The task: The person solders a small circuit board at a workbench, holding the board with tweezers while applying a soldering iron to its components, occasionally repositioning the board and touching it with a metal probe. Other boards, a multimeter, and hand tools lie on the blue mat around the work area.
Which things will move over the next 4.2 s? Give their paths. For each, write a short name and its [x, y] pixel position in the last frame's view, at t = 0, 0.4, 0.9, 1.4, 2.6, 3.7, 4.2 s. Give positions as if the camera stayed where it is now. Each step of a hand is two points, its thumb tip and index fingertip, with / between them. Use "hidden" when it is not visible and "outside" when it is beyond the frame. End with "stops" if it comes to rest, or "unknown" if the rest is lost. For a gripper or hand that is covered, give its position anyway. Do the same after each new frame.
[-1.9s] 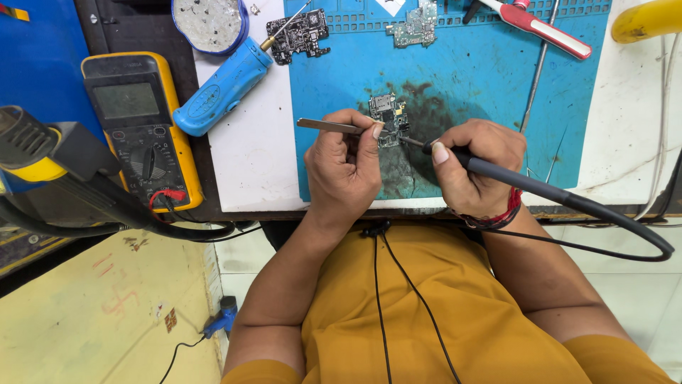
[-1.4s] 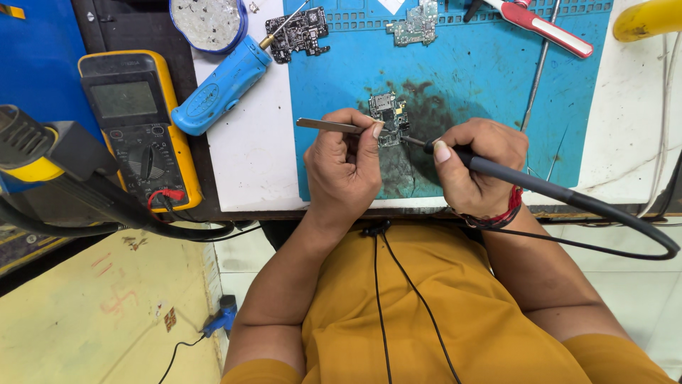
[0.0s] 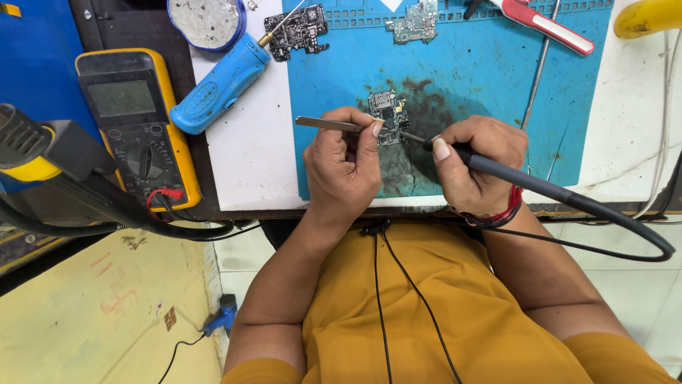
metal tweezers: [338, 126] [338, 126] [338, 126] [338, 126] [322, 127] [314, 121] [312, 122]
dark gray soldering iron: [485, 165] [485, 165] [485, 165] [483, 165] [420, 152] [432, 147] [420, 155]
left hand: [377, 124]/[368, 118] [377, 124]/[368, 118] [377, 124]/[368, 118] [377, 124]/[368, 120] [362, 123]/[350, 117] [352, 116]/[338, 108] [351, 115]/[337, 109]
right hand: [440, 141]/[446, 146] [440, 140]/[445, 146] [440, 141]/[445, 146] [440, 139]/[445, 145] [407, 152]/[399, 111] [396, 141]/[418, 102] [400, 141]/[404, 109]

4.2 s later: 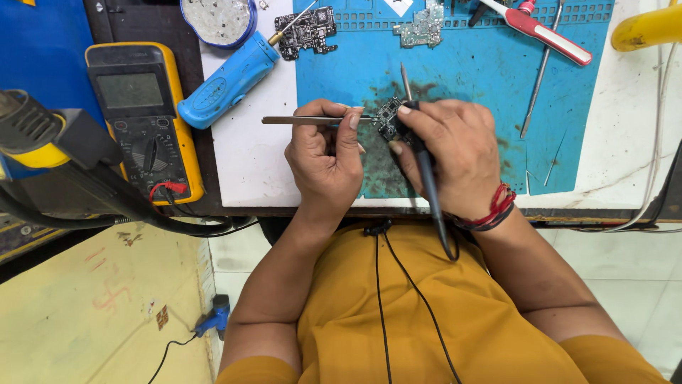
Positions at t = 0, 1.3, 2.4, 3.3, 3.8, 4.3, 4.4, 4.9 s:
small dark circuit board with yellow component: [392, 121] [398, 128] [398, 128] [401, 143] stops
metal tweezers: [317, 121] [329, 123] [326, 121] [333, 125] [348, 171] stops
dark gray soldering iron: [422, 156] [462, 174] [461, 174] [443, 148] [485, 162] stops
left hand: [355, 115]/[342, 109] [364, 118]/[352, 114] [363, 117]/[351, 113] [369, 124]/[357, 120] [384, 157]/[371, 154] stops
right hand: [403, 141]/[408, 110] [406, 153]/[420, 141] [409, 149]/[421, 140] [407, 149]/[436, 106] [442, 138]/[444, 134] [432, 145]/[438, 147] stops

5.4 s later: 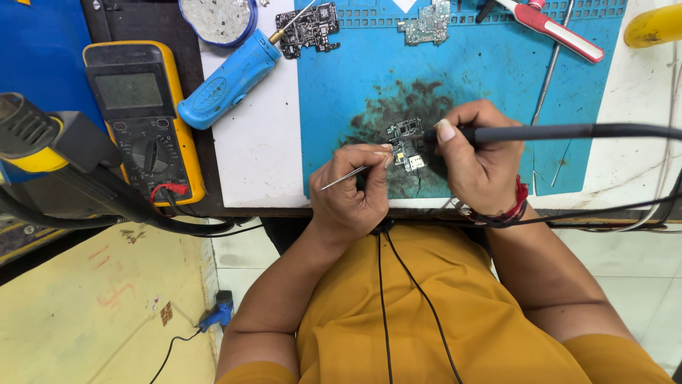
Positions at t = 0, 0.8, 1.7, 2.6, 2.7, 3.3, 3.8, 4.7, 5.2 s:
small dark circuit board with yellow component: [407, 144] [408, 145] [406, 145] [406, 144] [407, 144] [407, 144] [403, 147] [393, 142] [395, 144]
metal tweezers: [350, 175] [350, 174] [350, 173] [349, 173] [350, 173] [348, 172] [345, 152] stops
dark gray soldering iron: [493, 134] [496, 118] [495, 131] [496, 129] [495, 130] [497, 132] [430, 164] [463, 168] [482, 197]
left hand: [388, 155]/[374, 157] [387, 155]/[373, 157] [386, 154]/[373, 156] [387, 154]/[374, 156] [386, 154]/[372, 156] [386, 154]/[372, 156] [380, 142]/[368, 139] stops
right hand: [445, 123]/[445, 128] [447, 111]/[449, 121] [447, 119]/[450, 125] [448, 117]/[451, 123] [447, 117]/[450, 123] [450, 118]/[452, 119] [410, 172]/[401, 126] [431, 149]/[454, 119] [433, 159]/[443, 150]

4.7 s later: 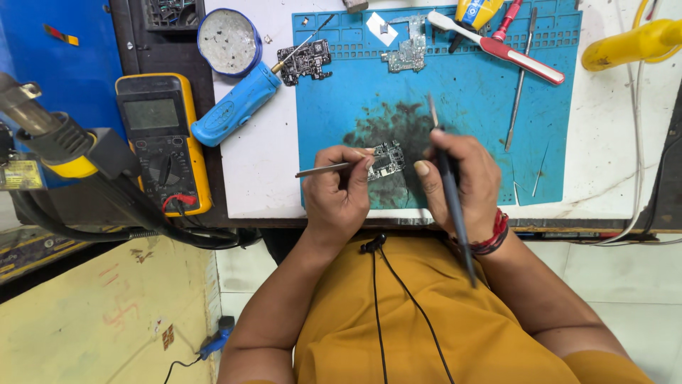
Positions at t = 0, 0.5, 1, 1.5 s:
dark gray soldering iron: [448, 181] [466, 208] stops
right hand: [417, 165]/[437, 137] [420, 174]/[428, 166] [417, 176]/[424, 173] [416, 175]/[425, 173]

